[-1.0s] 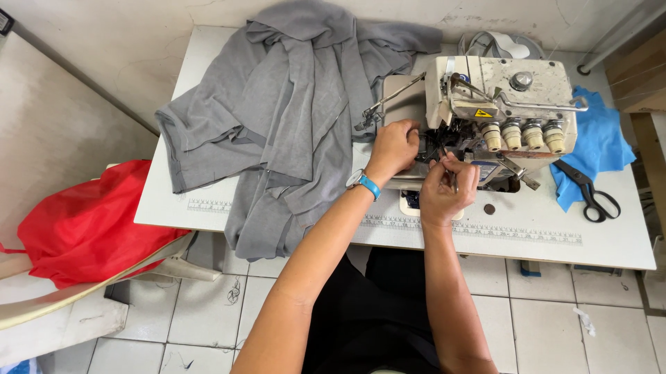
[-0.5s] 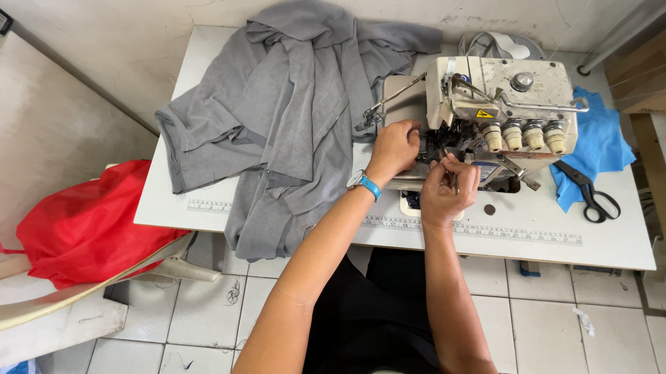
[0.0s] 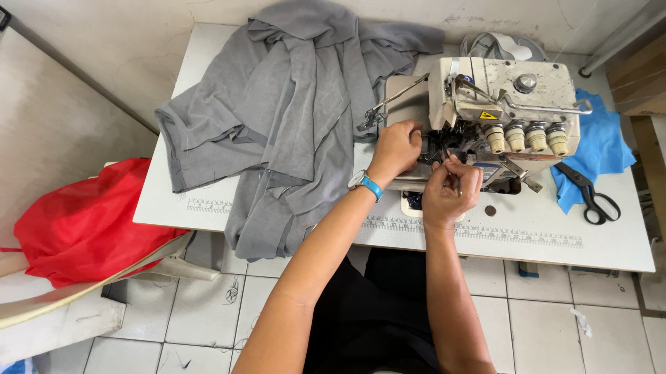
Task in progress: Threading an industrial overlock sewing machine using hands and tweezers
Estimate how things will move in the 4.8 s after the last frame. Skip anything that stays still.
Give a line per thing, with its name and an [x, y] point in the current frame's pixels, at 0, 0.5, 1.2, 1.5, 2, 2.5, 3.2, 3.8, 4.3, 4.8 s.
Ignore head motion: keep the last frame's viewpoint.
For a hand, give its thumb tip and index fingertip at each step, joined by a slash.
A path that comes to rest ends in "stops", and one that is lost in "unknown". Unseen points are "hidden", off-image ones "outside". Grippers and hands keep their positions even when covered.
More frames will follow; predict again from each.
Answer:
left hand: [417, 131]/[424, 128] [416, 130]/[423, 127] [417, 130]/[423, 127] [417, 130]/[422, 127] [417, 130]/[422, 126] [423, 137]/[428, 134] [420, 135]/[420, 129] [429, 135]/[433, 139] stops

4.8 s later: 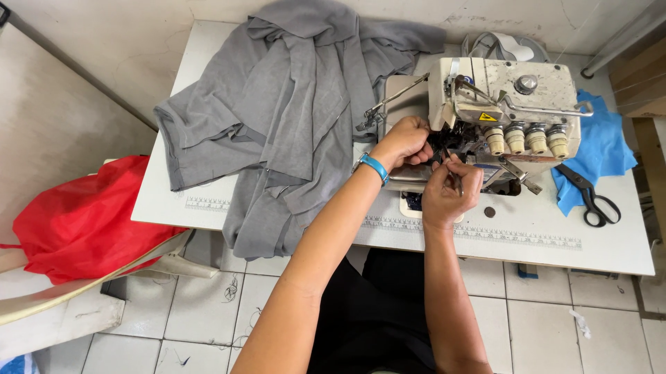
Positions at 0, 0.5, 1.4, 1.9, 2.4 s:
metal tweezers: [454, 172] [454, 172] [452, 180] [459, 191] [492, 230]
left hand: [427, 131]/[430, 134] [427, 131]/[431, 137] [432, 138]/[431, 143] [435, 136]/[431, 137] [450, 215]/[457, 192]
right hand: [454, 161]/[449, 171] [452, 160]/[448, 170] [451, 166]/[448, 178] [454, 178]/[456, 186] [482, 222]/[500, 232]

